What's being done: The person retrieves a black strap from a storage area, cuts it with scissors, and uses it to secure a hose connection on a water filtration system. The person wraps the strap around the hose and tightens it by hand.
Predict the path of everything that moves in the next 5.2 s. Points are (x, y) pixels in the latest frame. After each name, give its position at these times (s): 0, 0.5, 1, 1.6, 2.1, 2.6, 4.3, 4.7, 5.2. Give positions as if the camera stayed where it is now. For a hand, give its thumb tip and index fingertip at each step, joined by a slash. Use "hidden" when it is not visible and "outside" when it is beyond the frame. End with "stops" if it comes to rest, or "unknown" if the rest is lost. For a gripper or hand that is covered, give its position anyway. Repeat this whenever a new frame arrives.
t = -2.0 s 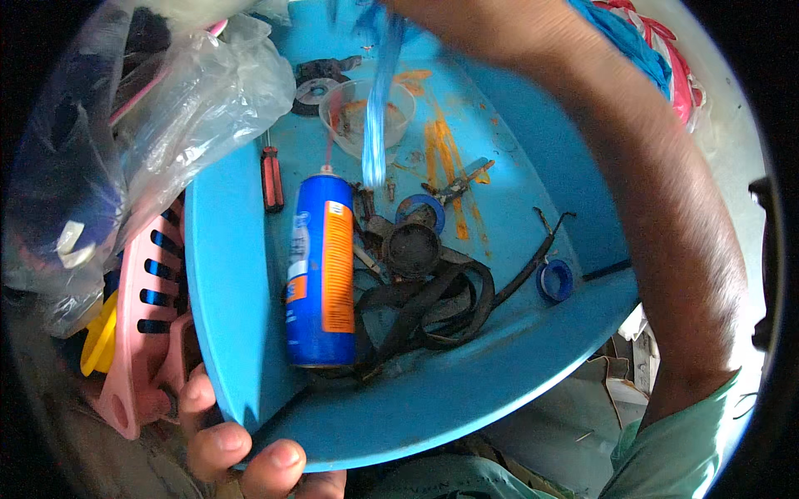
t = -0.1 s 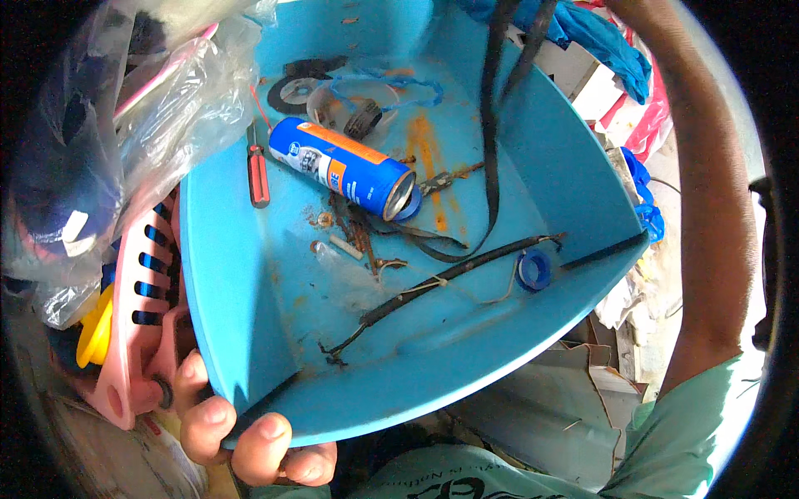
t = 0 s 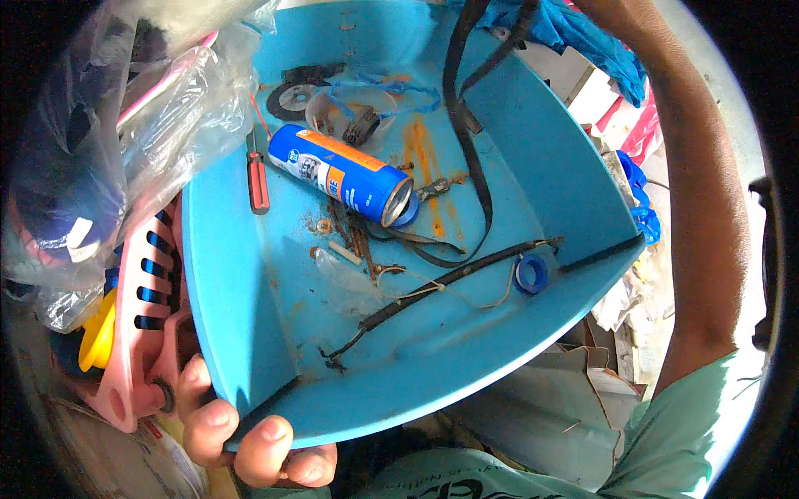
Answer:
long black rubber strap: (464, 137) (525, 124) outside hidden (44, 334) outside (381, 496) outside outside
large light blue plastic tub: (399, 222) (400, 207) (421, 222) (421, 222) (421, 222) (421, 222) hidden hidden hidden
left hand: (331, 453)/(329, 491) (313, 467)/(278, 410) outside/(88, 331) outside/(99, 243) outside/(104, 446) outside outside outside outside

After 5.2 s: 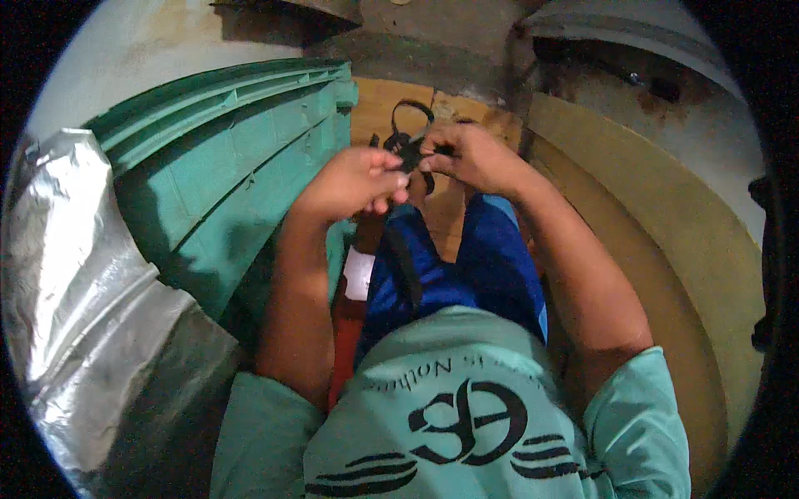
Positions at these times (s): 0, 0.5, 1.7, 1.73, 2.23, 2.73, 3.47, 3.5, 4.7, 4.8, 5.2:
long black rubber strap: (409, 152) (399, 232) (384, 339) (382, 338) (372, 391) (349, 412) (308, 412) (306, 413) (281, 432) stops
salmon pink curtain: (352, 312) (352, 312) (352, 312) (352, 312) (352, 312) (185, 398) (269, 360) (269, 362) hidden hidden hidden
left hand: (399, 178)/(399, 180) (352, 255)/(353, 254) (368, 360)/(372, 358) (370, 361)/(374, 358) (377, 403)/(379, 398) (368, 417)/(370, 415) (324, 425)/(326, 421) (321, 427)/(322, 423) (296, 437)/(295, 433) (294, 434)/(293, 430) (290, 433)/(290, 433)
right hand: (426, 169)/(426, 155) (447, 216)/(452, 222) (412, 305)/(418, 299) (410, 305)/(414, 299) (368, 384)/(369, 375) (335, 414)/(334, 408) (290, 400)/(290, 394) (288, 401)/(288, 395) (265, 430)/(265, 428) stops

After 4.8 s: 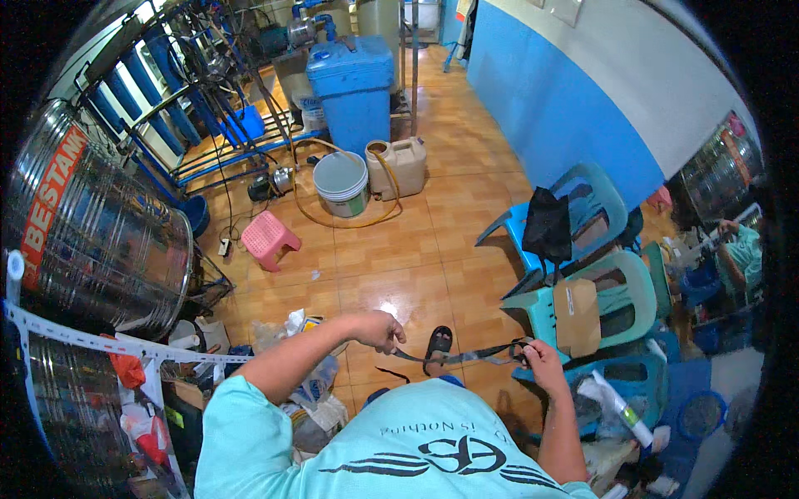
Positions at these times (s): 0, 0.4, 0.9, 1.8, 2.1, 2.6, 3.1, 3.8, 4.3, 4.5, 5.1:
long black rubber strap: (462, 357) (455, 227) (474, 104) (469, 50) (467, 35) (442, 20) (420, 18) (388, 4) outside stops
left hand: (390, 349)/(399, 341) (401, 258)/(400, 255) (429, 108)/(434, 107) (447, 59)/(446, 60) (447, 37)/(447, 39) (422, 26)/(422, 27) (406, 25)/(405, 26) (388, 3)/(385, 5) outside outside outside
right hand: (525, 347)/(522, 352) (509, 208)/(512, 215) (512, 102)/(515, 112) (492, 42)/(494, 47) (491, 32)/(493, 36) (456, 14)/(459, 17) (433, 11)/(436, 13) (387, 2)/(387, 5) outside outside outside

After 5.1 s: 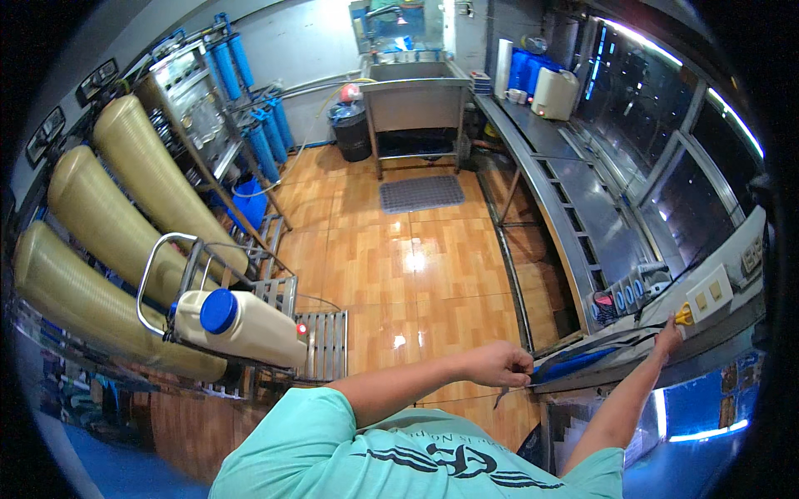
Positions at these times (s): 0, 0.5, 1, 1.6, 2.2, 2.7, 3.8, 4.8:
long black rubber strap: (593, 346) (606, 343) (612, 325) (600, 329) (474, 390) (272, 425) (108, 447) (69, 364)
yellow-handled scissors: (679, 317) (680, 313) (680, 309) (670, 313) (656, 386) (182, 435) (107, 427) (65, 363)
left hand: (525, 380)/(521, 377) (512, 385)/(512, 377) (513, 368)/(515, 361) (522, 377)/(521, 371) (370, 419)/(372, 418) (270, 437)/(270, 431) (102, 432)/(103, 432) (68, 365)/(69, 362)
right hand: (672, 309)/(665, 325) (684, 297)/(674, 311) (679, 288)/(673, 303) (684, 299)/(683, 308) (661, 332)/(661, 326) (388, 410)/(390, 396) (97, 413)/(103, 429) (69, 359)/(74, 368)

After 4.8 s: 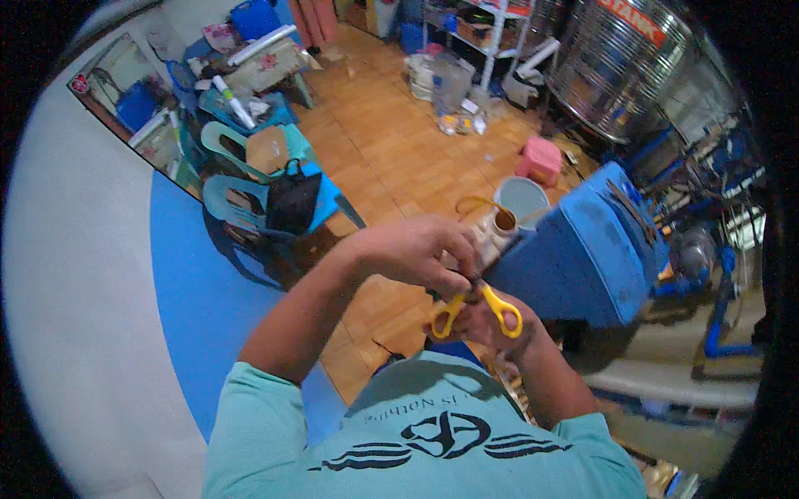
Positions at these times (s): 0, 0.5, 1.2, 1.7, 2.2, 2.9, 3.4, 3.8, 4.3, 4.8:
long black rubber strap: (456, 282) (401, 87) (352, 14) (352, 3) outside (312, 1) (282, 8) outside (233, 32) (286, 12)
yellow-handled scissors: (476, 297) (431, 120) (396, 49) (382, 13) outside outside (288, 7) outside (307, 18) (304, 5)
left hand: (462, 291)/(464, 280) (388, 72)/(390, 72) outside/(357, 2) outside outside outside (284, 8)/(285, 9) outside (226, 21)/(223, 22) (285, 11)/(286, 15)
right hand: (495, 293)/(445, 285) (443, 131)/(417, 124) (398, 52)/(395, 53) (387, 12)/(382, 17) outside outside (292, 4)/(287, 9) outside/(287, 0) (305, 20)/(307, 21) (301, 7)/(303, 7)

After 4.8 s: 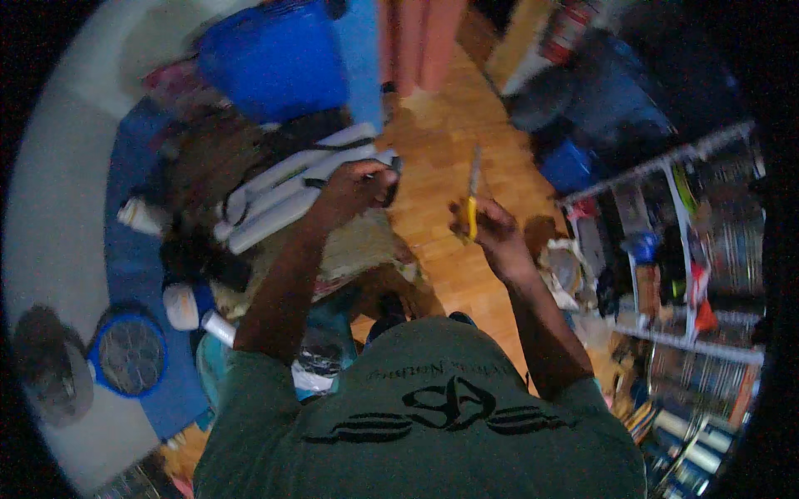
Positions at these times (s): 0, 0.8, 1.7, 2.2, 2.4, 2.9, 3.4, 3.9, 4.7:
long black rubber strap: (393, 177) (625, 367) (600, 398) (599, 400) (608, 420) (631, 440) (636, 453) (628, 468) (625, 490)
yellow-handled scissors: (473, 200) (685, 359) (624, 427) outside outside outside outside stops
left hand: (391, 174)/(390, 185) (603, 371)/(598, 370) (593, 385)/(594, 383) (605, 400)/(609, 396) (616, 410)/(618, 407) (637, 439)/(637, 437) (641, 444)/(640, 445) (635, 464)/(634, 466) (624, 494)/(623, 494)
right hand: (466, 224)/(464, 203) (680, 358)/(680, 350) (618, 428)/(619, 424) outside outside outside outside outside outside

